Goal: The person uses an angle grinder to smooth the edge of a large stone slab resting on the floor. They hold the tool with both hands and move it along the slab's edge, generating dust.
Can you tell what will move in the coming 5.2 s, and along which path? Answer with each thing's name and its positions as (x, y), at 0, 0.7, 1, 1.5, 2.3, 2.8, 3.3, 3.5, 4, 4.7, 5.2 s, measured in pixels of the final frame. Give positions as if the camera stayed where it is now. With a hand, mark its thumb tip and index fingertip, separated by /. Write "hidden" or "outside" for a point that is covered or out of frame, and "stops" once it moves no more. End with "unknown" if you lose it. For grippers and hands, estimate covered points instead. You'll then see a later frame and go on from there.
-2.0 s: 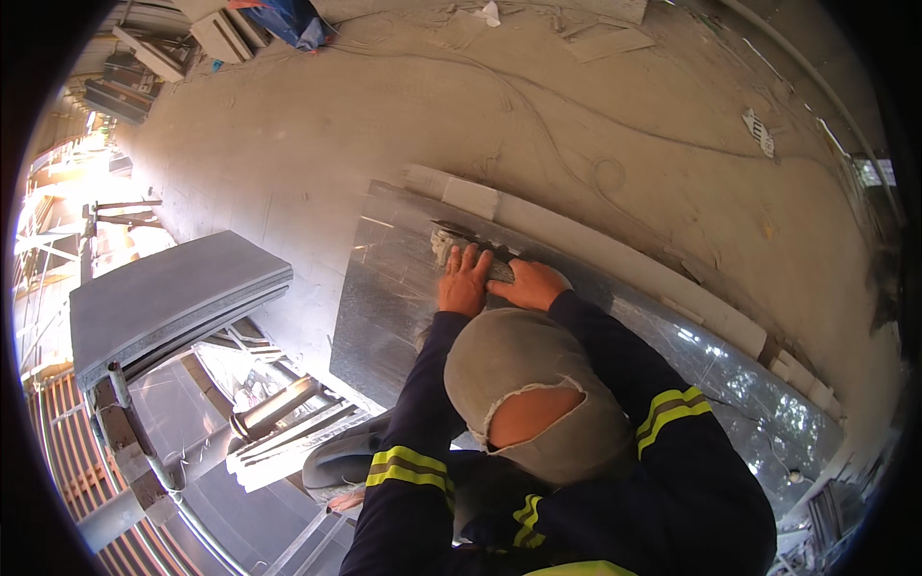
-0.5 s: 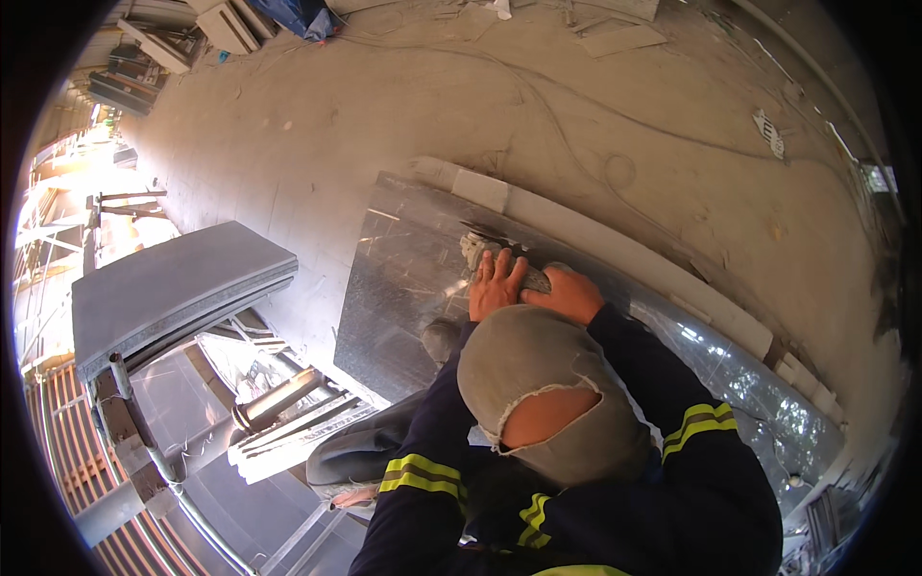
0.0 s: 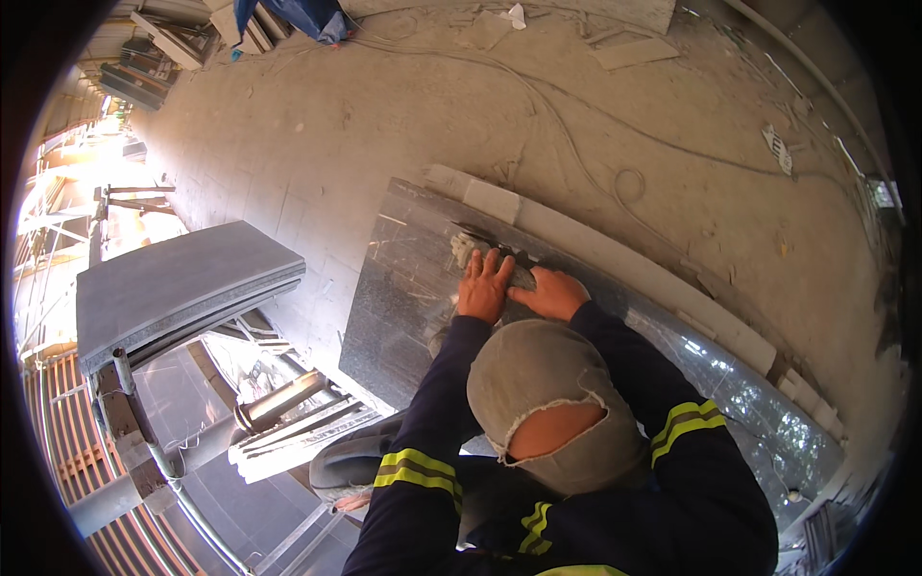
grey angle grinder: (493, 262) (511, 273) (491, 218) (649, 167) (656, 153) (647, 181) (677, 245) (665, 274) (532, 284) (514, 272) (509, 272)
small yellow object: hidden hidden hidden hidden (609, 424) (653, 449) hidden hidden hidden hidden hidden
left hand: (500, 286)/(511, 257) (540, 297)/(539, 268) (517, 252)/(528, 225) (438, 394)/(431, 389) (546, 456)/(541, 457) (597, 461)/(591, 463) (530, 465)/(519, 463) (442, 443)/(423, 432) (528, 328)/(521, 275) (495, 279)/(501, 272) (494, 266)/(507, 263)
right hand: (514, 294)/(537, 278) (551, 308)/(564, 288) (542, 279)/(546, 259) (661, 255)/(659, 233) (682, 221)/(686, 225) (680, 233)/(685, 248) (704, 306)/(703, 294) (686, 332)/(681, 312) (565, 331)/(572, 301) (544, 311)/(551, 290) (537, 307)/(544, 290)

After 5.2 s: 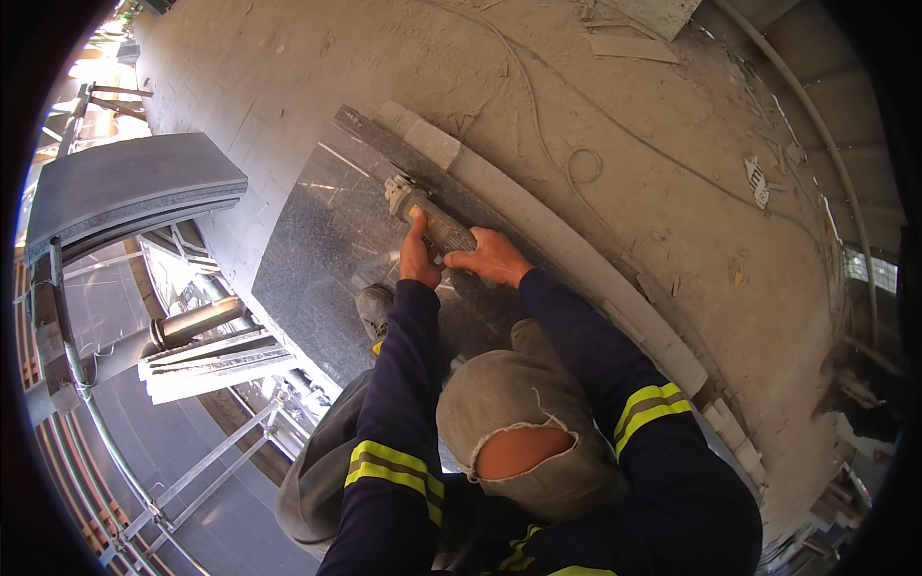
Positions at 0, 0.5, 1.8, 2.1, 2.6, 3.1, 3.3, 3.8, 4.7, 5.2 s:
left hand: (417, 210)/(434, 212) (418, 210)/(434, 212) (450, 251)/(449, 215) (452, 253)/(451, 217) (456, 254)/(455, 221) (455, 252)/(454, 218) (444, 245)/(444, 212) (452, 253)/(452, 220) (450, 247)/(450, 214) (456, 254)/(457, 222)
right hand: (450, 259)/(464, 246) (450, 258)/(464, 246) (451, 252)/(478, 241) (453, 256)/(483, 241) (458, 261)/(483, 251) (456, 256)/(478, 255) (444, 248)/(471, 245) (452, 257)/(479, 249) (452, 249)/(475, 248) (459, 259)/(487, 247)

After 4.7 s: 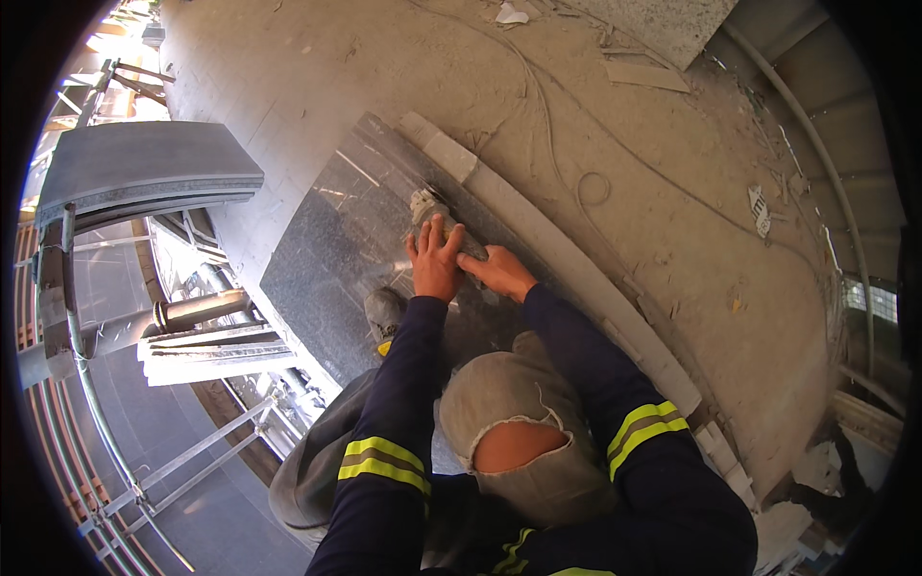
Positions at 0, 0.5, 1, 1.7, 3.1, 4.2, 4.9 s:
grey angle grinder: (448, 230) (452, 238) (446, 231) (455, 238) (457, 239) (453, 234) (463, 246)
left hand: (457, 258)/(460, 226) (463, 265)/(466, 234) (458, 259)/(460, 228) (466, 267)/(468, 236) (466, 268)/(472, 238) (460, 263)/(468, 230) (472, 277)/(480, 245)
right hand: (460, 260)/(481, 261) (466, 270)/(493, 261) (458, 263)/(485, 258) (468, 271)/(495, 263) (470, 272)/(493, 273) (464, 263)/(488, 266) (478, 280)/(503, 274)

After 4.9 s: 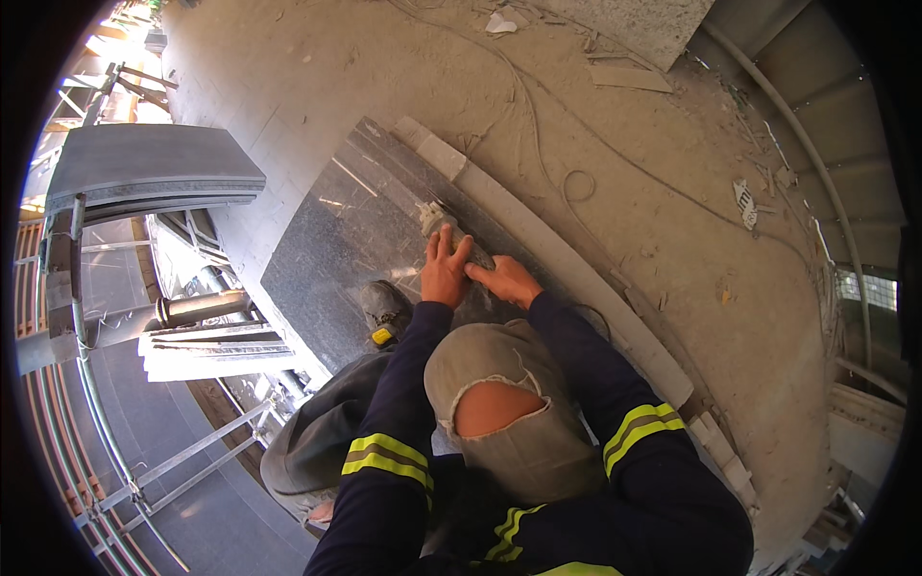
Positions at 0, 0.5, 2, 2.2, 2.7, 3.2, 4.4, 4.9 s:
left hand: (464, 268)/(471, 238) (469, 274)/(475, 243) (470, 277)/(478, 245) (470, 278)/(479, 248) (476, 282)/(485, 253) (470, 280)/(478, 248) (472, 278)/(477, 247) (463, 263)/(468, 237)
right hand: (469, 270)/(494, 267) (473, 275)/(499, 270) (474, 278)/(500, 273) (477, 280)/(498, 281) (483, 285)/(501, 287) (476, 280)/(493, 285) (478, 280)/(494, 283) (468, 268)/(484, 271)

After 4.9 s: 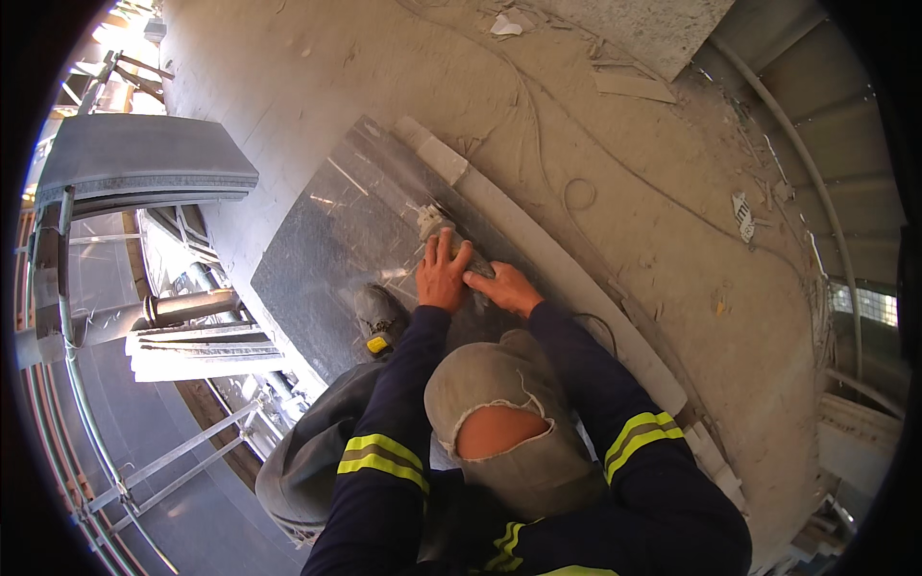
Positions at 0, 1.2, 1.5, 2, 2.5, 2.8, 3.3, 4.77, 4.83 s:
grey angle grinder: (452, 242) (442, 234) (443, 243) (446, 241) (450, 242) (452, 243) (456, 247) (468, 266) (468, 266)
left hand: (462, 270)/(468, 244) (450, 266)/(454, 233) (452, 270)/(455, 237) (456, 268)/(459, 239) (461, 269)/(463, 241) (463, 272)/(465, 244) (465, 275)/(469, 246) (479, 289)/(483, 265) (479, 289)/(483, 265)
right hand: (468, 276)/(483, 279) (455, 266)/(474, 263) (456, 271)/(475, 270) (459, 273)/(483, 264) (463, 276)/(487, 265) (465, 279)/(488, 266) (471, 281)/(490, 277) (484, 300)/(496, 298) (484, 300)/(496, 298)

